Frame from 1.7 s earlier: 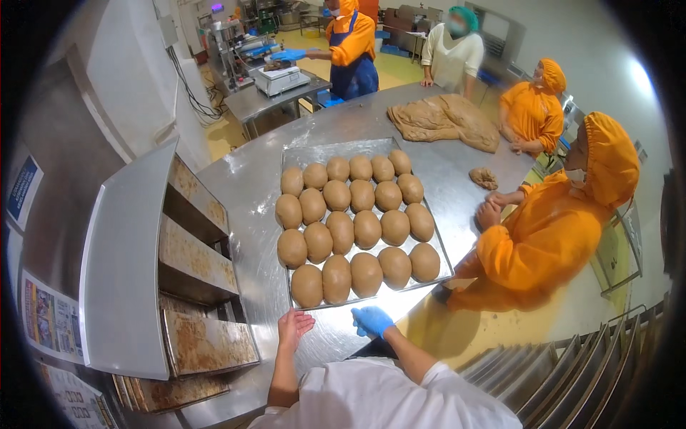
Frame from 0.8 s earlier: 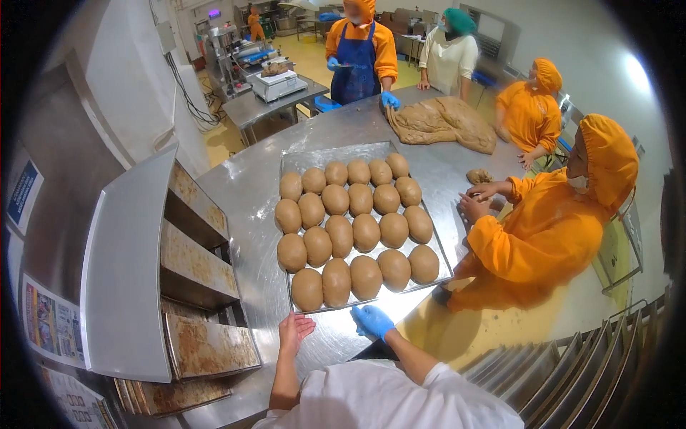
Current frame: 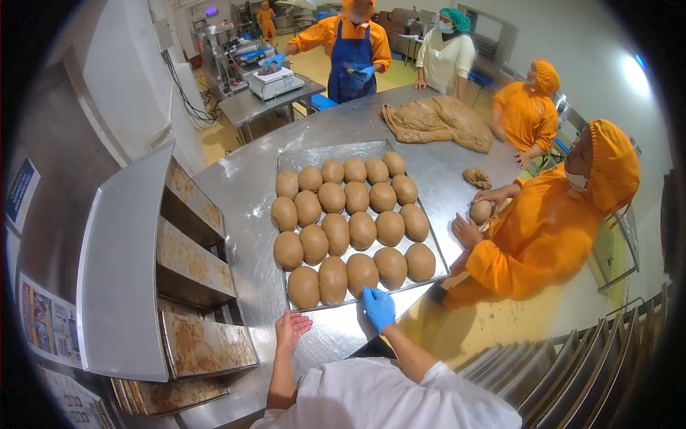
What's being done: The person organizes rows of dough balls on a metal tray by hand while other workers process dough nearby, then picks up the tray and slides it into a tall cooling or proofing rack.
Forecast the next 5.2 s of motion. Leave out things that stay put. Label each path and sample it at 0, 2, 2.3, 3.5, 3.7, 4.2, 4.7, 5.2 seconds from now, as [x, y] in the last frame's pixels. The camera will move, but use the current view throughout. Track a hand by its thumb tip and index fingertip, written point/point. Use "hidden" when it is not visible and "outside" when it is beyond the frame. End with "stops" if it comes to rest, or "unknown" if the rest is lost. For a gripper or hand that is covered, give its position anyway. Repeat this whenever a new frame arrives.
right hand: [365, 289]/[364, 295] [353, 309]/[360, 281] [350, 308]/[352, 279] [362, 312]/[373, 285] [363, 311]/[373, 285] [377, 304]/[382, 283] [377, 303]/[378, 285] [376, 302]/[376, 288]

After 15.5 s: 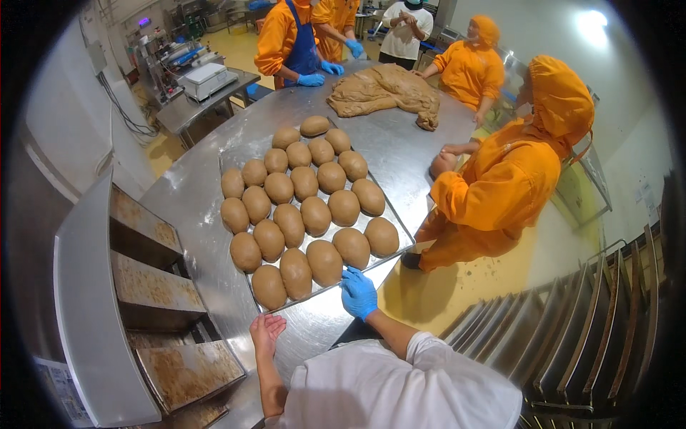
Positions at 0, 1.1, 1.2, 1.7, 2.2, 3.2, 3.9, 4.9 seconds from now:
right hand: [346, 287]/[344, 286] [346, 287]/[345, 286] [346, 287]/[345, 286] [346, 288]/[344, 286] [345, 287]/[345, 286] [346, 287]/[345, 286] [346, 286]/[345, 285] [335, 304]/[338, 299]

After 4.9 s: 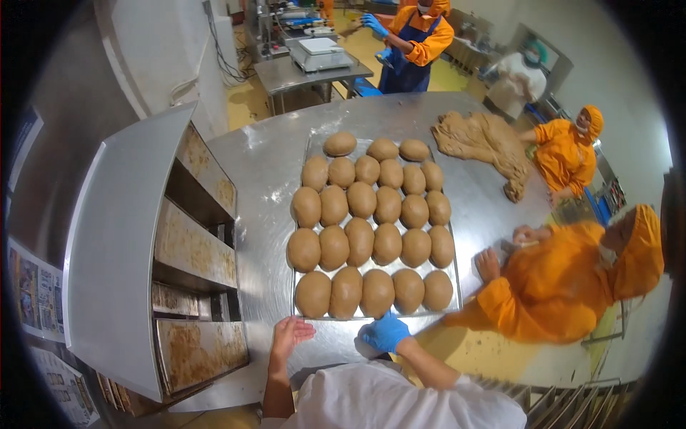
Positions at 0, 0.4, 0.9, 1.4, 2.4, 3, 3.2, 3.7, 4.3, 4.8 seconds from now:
oval brown dough ball: [340, 144] [341, 139] [330, 144] [315, 141] stops
oval brown dough ball: [383, 150] [383, 150] [383, 150] [383, 150] [383, 150] [375, 155] [374, 156] [376, 139] [336, 149] [338, 149]
left hand: [294, 316]/[303, 321] [283, 323]/[296, 332] [281, 335]/[294, 344] [282, 331]/[294, 339] [281, 320]/[295, 329] [282, 328]/[292, 334] [271, 349]/[280, 351] [274, 345]/[284, 352] [285, 335]/[290, 338] [280, 332]/[281, 334]
right hand: [366, 336]/[369, 331] [345, 153]/[347, 131] [329, 152]/[328, 138] [306, 143]/[327, 129] [331, 273]/[326, 275] [373, 165]/[363, 145] [373, 166]/[363, 149] [369, 137]/[370, 128] [321, 149]/[340, 140] [405, 158]/[405, 139]

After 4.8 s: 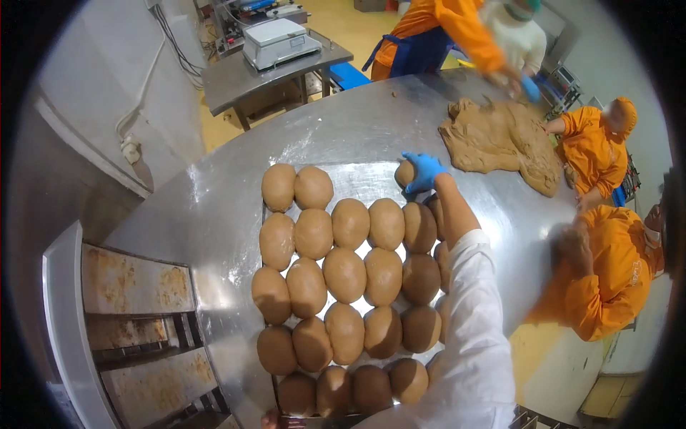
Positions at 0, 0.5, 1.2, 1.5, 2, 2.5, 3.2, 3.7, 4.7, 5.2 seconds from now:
metal tray of dough balls: [360, 281] [360, 281] [360, 281] [360, 281] [360, 281] [366, 274] [358, 276] [358, 291] [363, 291] [363, 296]
oval brown dough ball: [279, 187] [279, 187] [279, 187] [279, 187] [279, 187] [279, 187] [313, 175] [370, 179] [427, 188] [422, 187]
oval brown dough ball: [313, 188] [313, 188] [313, 188] [313, 188] [313, 188] [313, 188] [346, 181] [393, 193] [436, 207] [429, 208]
oval brown dough ball: [415, 175] [412, 176] [341, 177] [346, 176] [348, 183] [348, 183] [382, 185] [428, 211] [461, 237] [453, 234]
left hand: [277, 406]/[279, 403] [276, 416]/[271, 411] [277, 411]/[282, 407] [274, 404]/[285, 403] [270, 397]/[283, 399] [273, 395]/[279, 391] [240, 363]/[238, 353] [220, 343]/[217, 337] [296, 420]/[291, 410] [290, 417]/[281, 410]
right hand: [410, 183]/[409, 153] [409, 189]/[404, 164] [329, 179]/[354, 167] [341, 178]/[358, 160] outside [468, 353]/[474, 354] [434, 387]/[434, 392] outside [441, 393]/[435, 394] [486, 328]/[480, 333]

